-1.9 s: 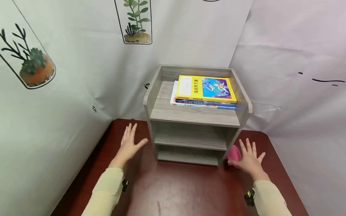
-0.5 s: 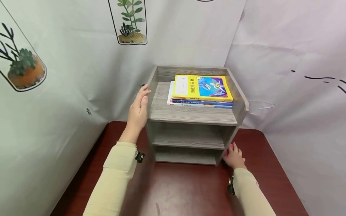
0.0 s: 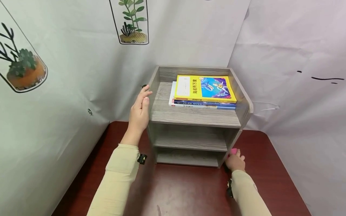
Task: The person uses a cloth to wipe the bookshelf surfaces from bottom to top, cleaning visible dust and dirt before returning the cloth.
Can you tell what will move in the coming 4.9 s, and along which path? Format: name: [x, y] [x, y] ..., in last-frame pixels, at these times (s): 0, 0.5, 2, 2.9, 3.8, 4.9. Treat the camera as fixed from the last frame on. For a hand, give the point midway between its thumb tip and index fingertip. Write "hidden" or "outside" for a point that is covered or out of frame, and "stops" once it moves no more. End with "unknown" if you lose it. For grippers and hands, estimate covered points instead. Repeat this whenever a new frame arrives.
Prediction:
pink cloth: [234, 152] hidden [230, 165] [235, 164] [218, 161] [222, 154]
right hand: [227, 157] [228, 161] [229, 154] [235, 163] [217, 164] [221, 154]

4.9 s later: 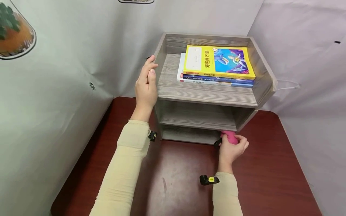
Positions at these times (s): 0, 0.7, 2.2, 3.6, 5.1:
pink cloth: [230, 137] [229, 137] [220, 139] [215, 136] [213, 136]
right hand: [230, 137] [230, 137] [221, 143] [214, 141] [212, 139]

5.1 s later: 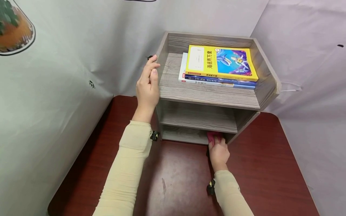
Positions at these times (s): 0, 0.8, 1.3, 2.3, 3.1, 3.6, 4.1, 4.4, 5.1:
pink cloth: [214, 137] [212, 137] [208, 136] [201, 135] [200, 136] [200, 136] [198, 135] stops
right hand: [212, 140] [210, 140] [206, 140] [200, 139] [199, 139] [198, 140] [197, 140] stops

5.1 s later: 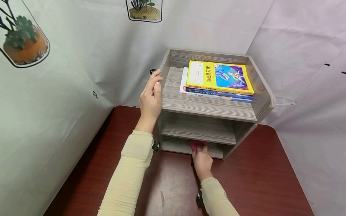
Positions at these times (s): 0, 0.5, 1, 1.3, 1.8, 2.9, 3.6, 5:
pink cloth: [196, 145] [193, 144] [193, 145] [192, 144] [189, 144] [185, 143] [184, 144] [176, 143]
right hand: [194, 149] [191, 149] [191, 149] [190, 149] [187, 149] [184, 148] [182, 147] [174, 147]

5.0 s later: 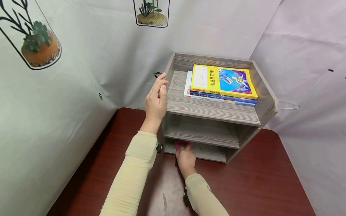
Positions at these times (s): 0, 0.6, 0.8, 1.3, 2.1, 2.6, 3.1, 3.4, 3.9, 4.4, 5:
pink cloth: [180, 145] [178, 144] [176, 144] [173, 144] [169, 148] [169, 148] [170, 147] [170, 146] [170, 144] [170, 143] [172, 146]
right hand: [177, 149] [174, 149] [172, 149] [168, 149] [164, 149] [165, 148] [165, 148] [166, 147] [165, 142] [164, 142] [169, 146]

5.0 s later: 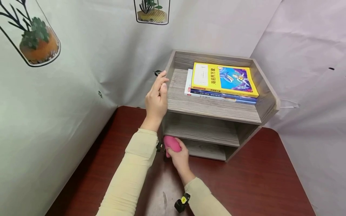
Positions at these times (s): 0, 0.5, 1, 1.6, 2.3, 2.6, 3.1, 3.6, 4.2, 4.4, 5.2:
pink cloth: [172, 145] [184, 150] [233, 133] [249, 131] [244, 131] [243, 131] [235, 136] [234, 135] [232, 136] [230, 136] [226, 135]
right hand: [169, 145] [184, 151] [235, 133] [254, 132] [249, 136] [248, 138] [240, 142] [235, 142] [231, 145] [229, 143] [223, 141]

